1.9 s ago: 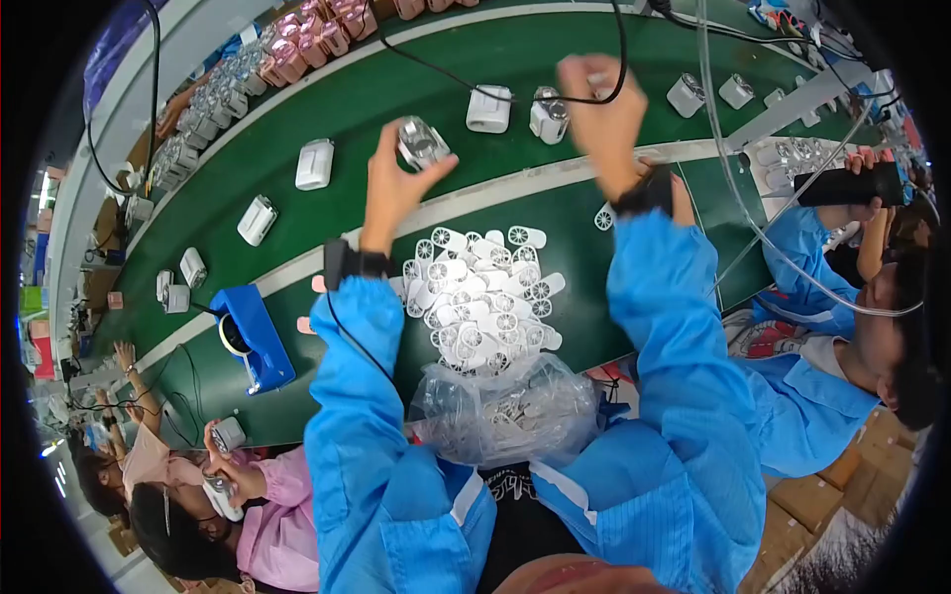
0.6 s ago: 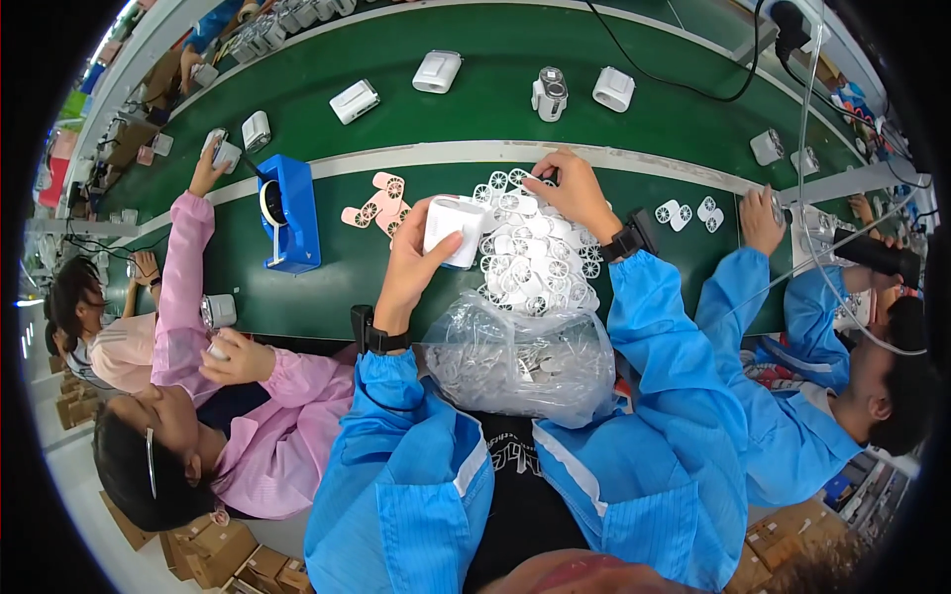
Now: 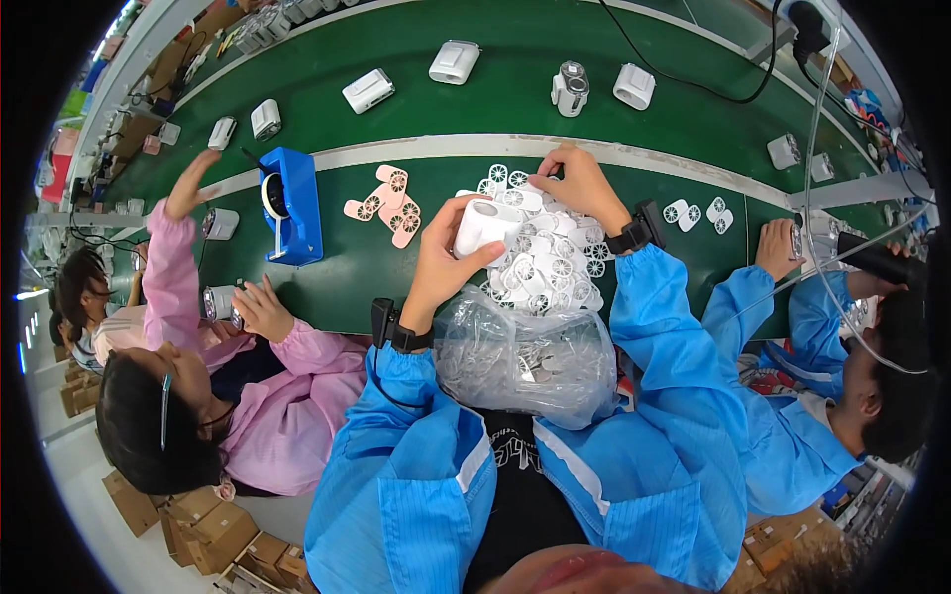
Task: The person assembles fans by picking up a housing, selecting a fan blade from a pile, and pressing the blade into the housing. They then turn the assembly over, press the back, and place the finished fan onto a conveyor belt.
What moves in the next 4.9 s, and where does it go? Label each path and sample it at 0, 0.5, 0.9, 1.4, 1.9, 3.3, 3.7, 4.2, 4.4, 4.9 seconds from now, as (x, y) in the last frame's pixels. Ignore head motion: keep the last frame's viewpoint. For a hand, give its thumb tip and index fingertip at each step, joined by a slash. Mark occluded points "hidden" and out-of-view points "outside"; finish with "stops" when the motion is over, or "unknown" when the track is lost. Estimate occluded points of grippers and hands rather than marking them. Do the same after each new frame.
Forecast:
white fan housing: (487, 230) (493, 236) (509, 242) (510, 252) (519, 268) (599, 140) (600, 87) (617, 84) (650, 99) (650, 99)
white fan housing: (633, 86) (633, 86) (633, 86) (633, 86) (633, 86) (633, 86) (633, 86) (698, 91) (698, 113) (513, 223)
white oval fan blade plate: (529, 181) (534, 178) (526, 227) (531, 237) hidden hidden hidden hidden hidden hidden
left hand: (504, 247)/(488, 201) (511, 257)/(492, 204) (532, 276)/(512, 204) (537, 285)/(515, 207) (497, 259)/(481, 205) (563, 141)/(549, 111) (598, 114)/(588, 68) (619, 120)/(611, 54) (631, 167)/(638, 84) (509, 242)/(492, 200)
right hand: (530, 186)/(541, 176) (541, 183)/(542, 177) (549, 241)/(541, 216) (551, 257)/(537, 230) (518, 311)/(534, 228) (567, 177)/(590, 138) (608, 107)/(630, 94) (676, 98)/(697, 102) (631, 128)/(633, 128) (599, 202)/(608, 186)

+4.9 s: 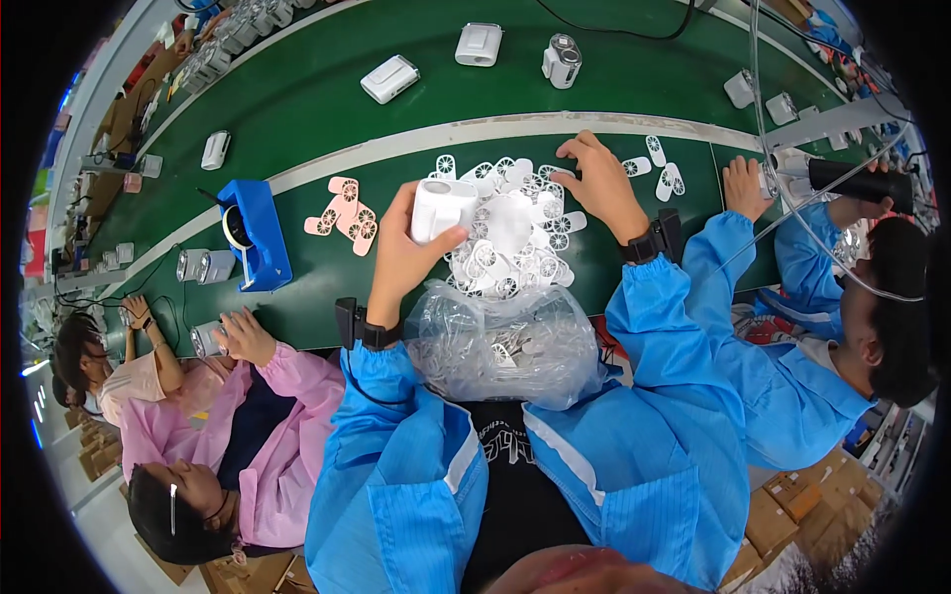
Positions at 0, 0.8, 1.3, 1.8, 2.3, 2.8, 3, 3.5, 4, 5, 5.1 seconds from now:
white fan housing: (443, 211) (460, 231) (465, 243) (455, 266) (464, 251) (471, 258) (461, 273) (461, 273) (463, 293) (462, 293) (471, 284)
white oval fan blade plate: (554, 174) (561, 166) (496, 214) (495, 238) hidden hidden hidden hidden hidden hidden hidden
left hand: (465, 229)/(443, 191) (476, 240)/(457, 194) (500, 270)/(477, 196) (507, 290)/(476, 214) (497, 252)/(468, 207) (473, 233)/(477, 204) (444, 268)/(463, 218) (427, 272)/(428, 243) (432, 309)/(419, 268) (447, 330)/(423, 260) (454, 336)/(430, 241)
right hand: (556, 174)/(563, 156) (563, 176)/(564, 163) (524, 235)/(505, 213) (524, 258)/(499, 234) (484, 298)/(497, 216) (489, 295)/(499, 214) (488, 314)/(496, 226) (477, 321)/(489, 231) (477, 332)/(495, 247) (476, 340)/(490, 252) (479, 343)/(497, 247)

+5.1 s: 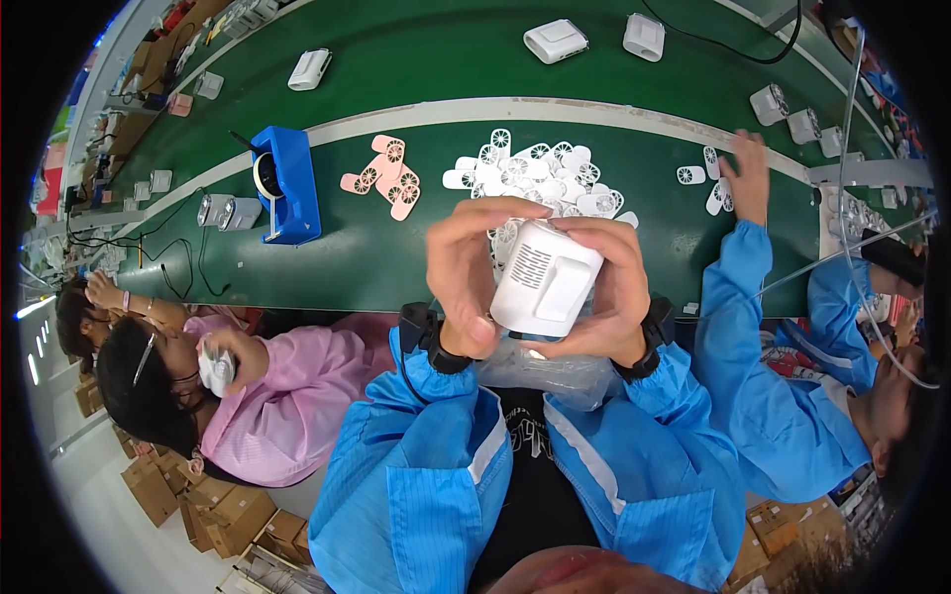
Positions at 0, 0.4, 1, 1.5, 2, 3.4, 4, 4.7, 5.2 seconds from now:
white fan housing: (545, 279) (558, 256) (585, 215) (591, 267) (575, 220) (573, 45) stops
white fan housing: (643, 37) (643, 37) (643, 37) (643, 37) (643, 37) (603, 100) (461, 217) (516, 235) (524, 247)
white oval fan blade plate: hidden hidden hidden hidden hidden hidden (536, 169) (542, 220) (546, 227)
left hand: (506, 328)/(493, 219) (552, 324)/(537, 204) (590, 236)/(568, 169) (582, 300)/(570, 203) (562, 236)/(553, 165) (522, 83)/(503, 43) (449, 198)/(473, 179) (548, 279)/(526, 193) (555, 290)/(531, 197)
right hand: (519, 332)/(562, 237) (531, 315)/(566, 213) (590, 234)/(597, 177) (569, 301)/(602, 207) (554, 279)/(585, 171) (605, 118)/(599, 84) (538, 175)/(542, 157) (561, 246)/(547, 208) (562, 250)/(548, 220)

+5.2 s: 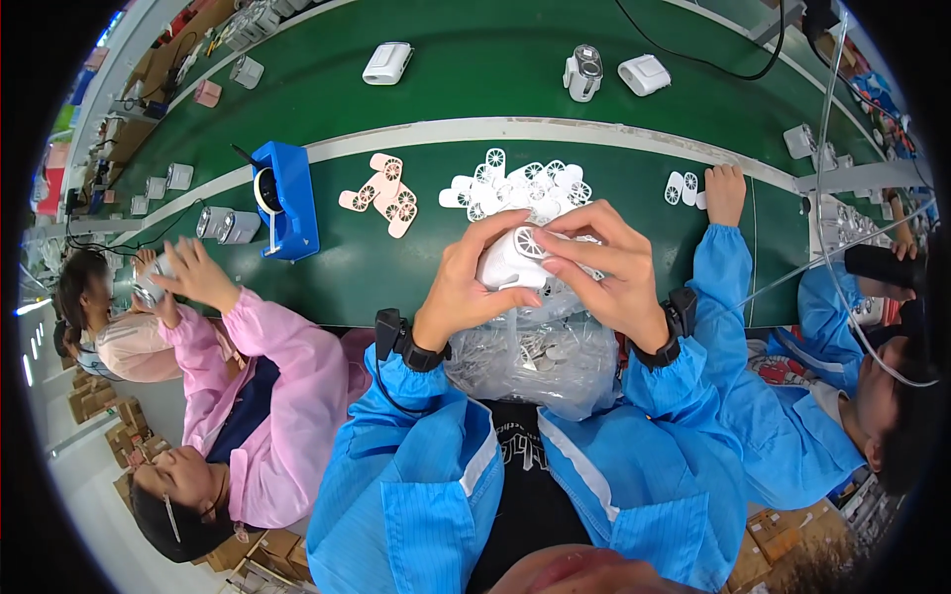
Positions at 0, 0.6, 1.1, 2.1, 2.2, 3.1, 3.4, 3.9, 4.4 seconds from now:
white fan housing: (513, 261) (538, 282) (534, 302) (550, 273) (552, 276) (611, 256) (638, 221) (613, 97) (615, 75)
white fan housing: (645, 74) (645, 74) (645, 74) (645, 74) (645, 74) (645, 74) (645, 74) (645, 74) (709, 195)
left hand: (544, 303)/(520, 213) (541, 263)/(521, 208) (470, 283)/(484, 229) (482, 281)/(467, 217) (480, 286)/(467, 219) (519, 235)/(511, 201) (565, 202)/(561, 165) (619, 132)/(601, 82) (623, 110)/(606, 59)
right hand: (550, 265)/(536, 236) (526, 308)/(550, 226) (514, 321)/(542, 239) (525, 321)/(545, 239) (523, 320)/(544, 240) (537, 304)/(577, 223) (553, 274)/(602, 196) (666, 219)/(716, 196) (654, 224)/(688, 203)

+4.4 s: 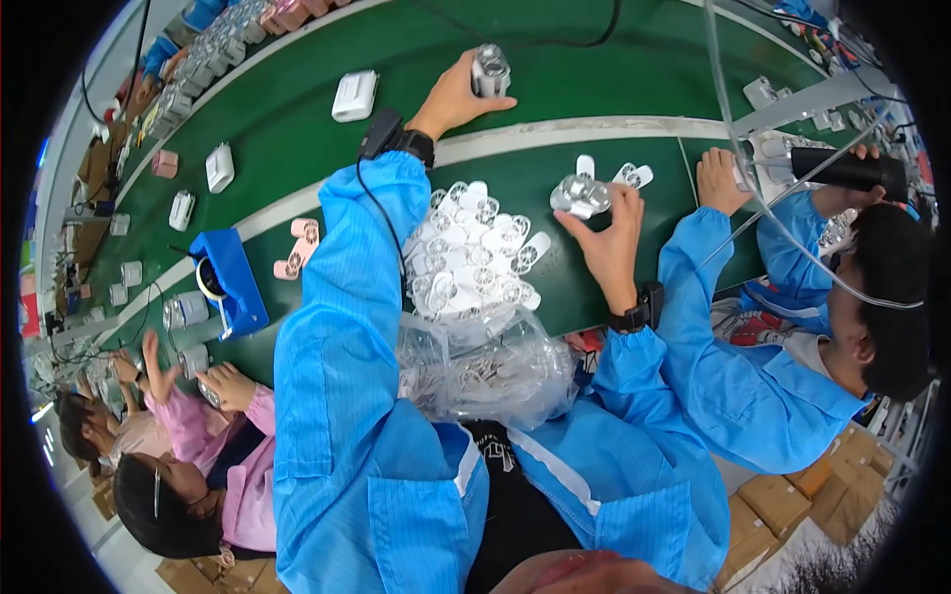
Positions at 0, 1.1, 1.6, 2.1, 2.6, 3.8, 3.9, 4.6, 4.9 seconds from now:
white fan housing: (490, 71) (485, 93) (485, 93) (485, 93) (485, 93) hidden hidden hidden hidden
white fan housing: (580, 196) (398, 259) (388, 252) (367, 235) (415, 264) (406, 321) (406, 322) (403, 347) (401, 353)
white oval fan blade plate: hidden hidden (479, 199) (478, 202) (438, 202) (435, 287) (436, 287) hidden hidden
left hand: (512, 101)/(485, 53) (412, 270)/(407, 232) (366, 248)/(393, 222) (345, 222)/(387, 205) (390, 235)/(432, 224) (453, 327)/(422, 260) (453, 327)/(424, 262) (370, 355)/(367, 292) (362, 359)/(364, 304)
right hand: (564, 214)/(596, 184) (493, 197)/(495, 175) (479, 207)/(483, 189) (477, 205)/(477, 187) (444, 210)/(441, 192) (460, 312)/(437, 287) (460, 314)/(436, 288) (435, 356)/(421, 283) (437, 360)/(416, 293)

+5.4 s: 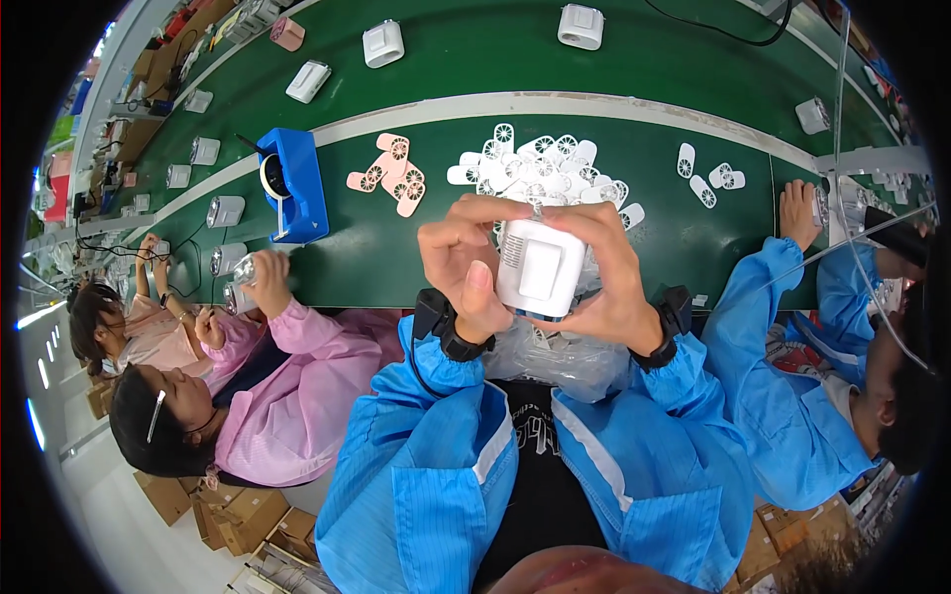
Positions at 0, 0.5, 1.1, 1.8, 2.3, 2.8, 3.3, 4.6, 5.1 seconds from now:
white fan housing: (539, 267) (529, 259) (563, 227) (607, 129) (584, 45) (574, 28) (599, 39) stops
white fan housing: (581, 27) (581, 27) (581, 27) (581, 27) (581, 27) (648, 23) (650, 108) (556, 252) (547, 265)
left hand: (477, 267)/(476, 221) (462, 249)/(458, 191) (477, 202)/(505, 153) (591, 169)/(567, 107) (591, 83)/(552, 37) (580, 62)/(562, 23) (579, 144)/(553, 50) (570, 281)/(554, 207) (567, 293)/(556, 211)
right hand: (530, 307)/(544, 221) (516, 296)/(557, 200) (532, 266)/(570, 176) (559, 173)/(572, 121) (572, 70)/(589, 57) (616, 38)/(650, 28) (600, 120)/(608, 104) (581, 243)/(575, 207) (593, 266)/(578, 223)

